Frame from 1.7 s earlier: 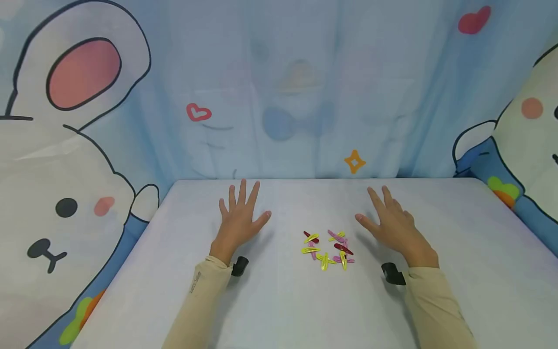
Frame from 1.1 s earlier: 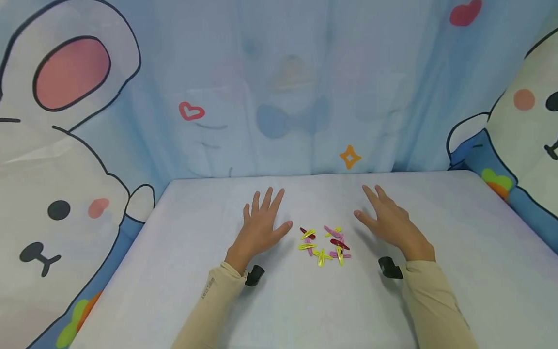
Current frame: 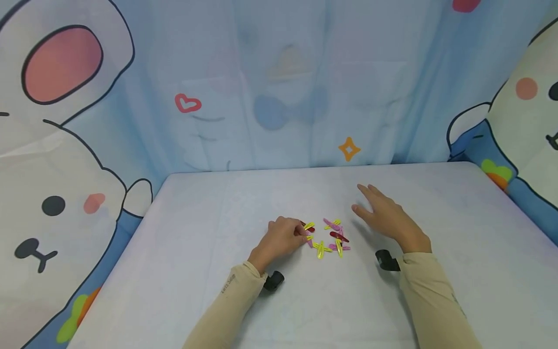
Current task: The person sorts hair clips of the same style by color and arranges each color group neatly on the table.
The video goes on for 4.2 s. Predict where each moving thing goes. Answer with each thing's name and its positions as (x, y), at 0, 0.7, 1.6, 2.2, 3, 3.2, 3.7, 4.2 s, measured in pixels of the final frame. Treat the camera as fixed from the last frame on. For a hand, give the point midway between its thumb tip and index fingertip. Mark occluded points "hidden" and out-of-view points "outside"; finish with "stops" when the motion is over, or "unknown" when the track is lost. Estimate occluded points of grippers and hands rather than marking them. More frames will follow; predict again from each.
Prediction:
yellow hair clip: (308, 238) (261, 215) (233, 207) stops
yellow hair clip: (309, 226) (309, 226) (309, 226) (305, 227) (287, 216) (273, 207) (251, 202) (241, 205)
left hand: (319, 237) (277, 212) (247, 205) stops
right hand: (369, 197) (366, 199) (343, 209) (320, 224) (303, 213) (290, 205) (267, 199) (260, 201)

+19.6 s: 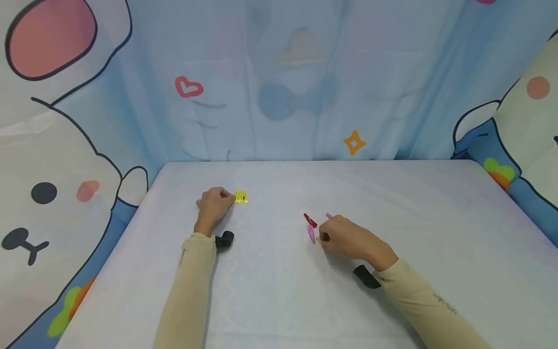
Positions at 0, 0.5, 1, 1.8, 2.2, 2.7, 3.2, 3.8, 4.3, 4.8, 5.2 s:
yellow hair clip: (319, 240) (305, 223) (275, 198) (252, 197) stops
right hand: (338, 242) (320, 221) (291, 197) (269, 194) (266, 194) (267, 194) (276, 184) (334, 197) (352, 216) (354, 211) (354, 211)

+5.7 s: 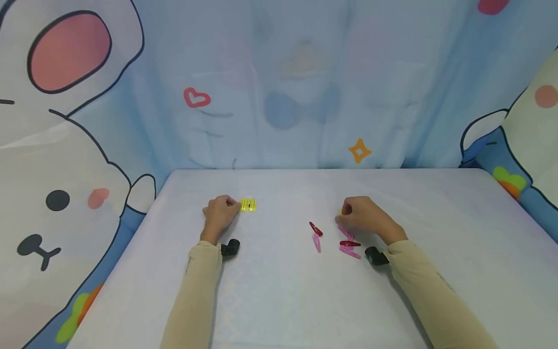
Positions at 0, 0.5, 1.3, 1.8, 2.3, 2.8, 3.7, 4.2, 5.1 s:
yellow hair clip: (339, 215) (316, 209) (280, 199) (263, 200) (258, 202) stops

